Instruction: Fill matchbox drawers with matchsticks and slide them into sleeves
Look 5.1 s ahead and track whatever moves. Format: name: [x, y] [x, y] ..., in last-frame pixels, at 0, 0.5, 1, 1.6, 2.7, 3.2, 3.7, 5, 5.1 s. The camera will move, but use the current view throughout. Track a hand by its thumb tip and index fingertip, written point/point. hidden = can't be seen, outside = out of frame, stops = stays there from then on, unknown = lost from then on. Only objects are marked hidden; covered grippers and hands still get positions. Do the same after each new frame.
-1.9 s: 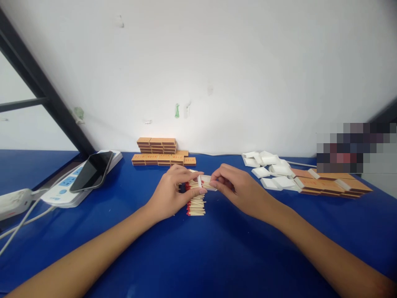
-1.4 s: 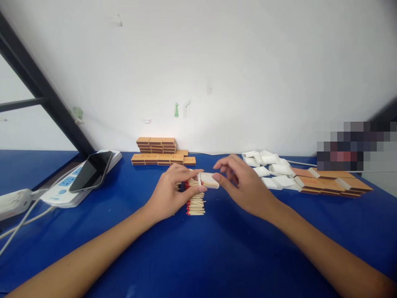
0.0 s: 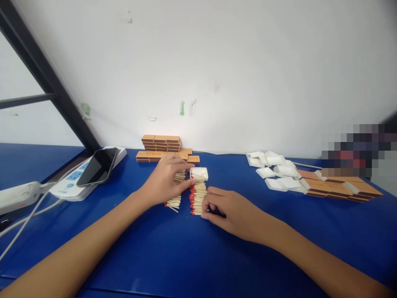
white matchbox drawer: [199, 174] [199, 174] [198, 175] [199, 176] [210, 189] [201, 177] stops
left hand: [199, 180]/[198, 168] [199, 180]/[197, 169] [200, 181]/[197, 170] [198, 182]/[197, 171] [208, 198]/[210, 183] [199, 184]/[200, 172] stops
right hand: [206, 213]/[208, 216] [208, 209]/[212, 213] [209, 215]/[211, 217] [208, 213]/[207, 216] [215, 187]/[216, 190] [208, 210]/[206, 216] [207, 210]/[206, 214] [210, 203]/[208, 206] [208, 208]/[206, 212]

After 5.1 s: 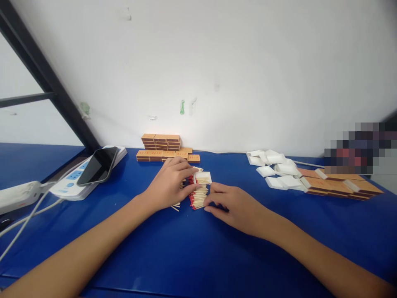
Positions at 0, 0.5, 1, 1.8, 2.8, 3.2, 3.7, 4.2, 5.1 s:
left hand: [199, 185]/[201, 172] [200, 187]/[201, 173] [199, 186]/[201, 173] [201, 187]/[202, 173] [205, 192]/[206, 177] [207, 194]/[208, 179] [201, 187]/[203, 173] stops
right hand: [208, 206]/[207, 210] [209, 208]/[209, 210] [206, 210]/[204, 212] [206, 214]/[210, 214] [215, 187]/[217, 189] [216, 184]/[217, 186] [208, 201]/[210, 205] [212, 208]/[215, 212] [213, 210]/[216, 215]

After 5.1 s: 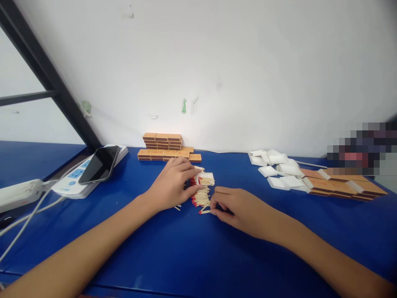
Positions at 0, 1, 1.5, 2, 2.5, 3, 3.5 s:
white matchbox drawer: [206, 179] [211, 187] [207, 180] [207, 180] [207, 182] [214, 188] [192, 224]
red-tipped matchstick: hidden [215, 214] [215, 215] [208, 211] [213, 201] [214, 181] hidden
left hand: [202, 187]/[203, 172] [207, 195]/[210, 181] [204, 188]/[205, 173] [204, 188]/[205, 174] [205, 190]/[205, 175] [209, 197]/[211, 182] [191, 232]/[191, 213]
right hand: [214, 210]/[217, 215] [220, 184]/[220, 187] [219, 211]/[218, 214] [217, 208]/[217, 209] [220, 197]/[224, 202] [223, 181]/[222, 185] [214, 205]/[216, 207]

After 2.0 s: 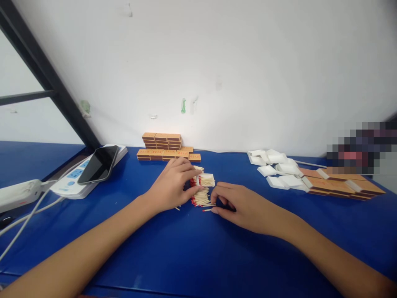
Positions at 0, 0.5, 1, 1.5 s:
white matchbox drawer: [207, 180] [207, 181] [213, 187] [192, 224]
red-tipped matchstick: [208, 210] [213, 200] [214, 181] hidden
left hand: [204, 188]/[205, 173] [204, 189]/[205, 175] [209, 196]/[211, 182] [191, 231]/[191, 213]
right hand: [216, 208]/[217, 209] [219, 196]/[223, 202] [223, 181]/[222, 185] [214, 205]/[216, 207]

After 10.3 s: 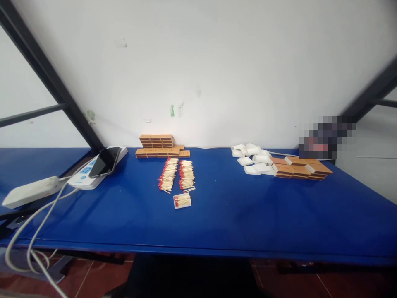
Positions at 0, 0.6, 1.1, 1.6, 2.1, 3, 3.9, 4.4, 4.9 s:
white matchbox drawer: [182, 200] [182, 200] [182, 200] [183, 203] [186, 195] [194, 173] [186, 171] stops

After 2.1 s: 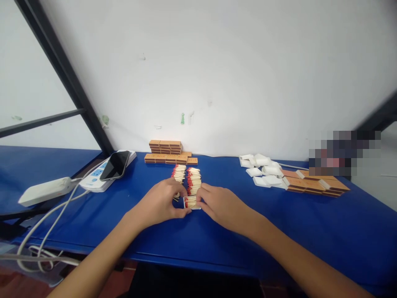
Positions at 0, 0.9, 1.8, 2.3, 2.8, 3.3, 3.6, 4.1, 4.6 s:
white matchbox drawer: [193, 203] [201, 180] [193, 178] [193, 179] [192, 180] [193, 181] [198, 187] [195, 182] [194, 180]
left hand: [186, 210]/[186, 199] [196, 186]/[194, 178] [187, 183]/[186, 174] [188, 184]/[186, 175] [188, 184]/[185, 176] [188, 185]/[186, 177] [193, 191]/[192, 181] [190, 187]/[189, 177] [189, 185]/[187, 175]
right hand: [200, 201]/[201, 205] [207, 174]/[207, 177] [202, 196]/[201, 200] [202, 196]/[204, 200] [201, 199]/[203, 200] [202, 194]/[204, 198] [202, 182]/[204, 185] [202, 186]/[202, 189] [201, 196]/[198, 200]

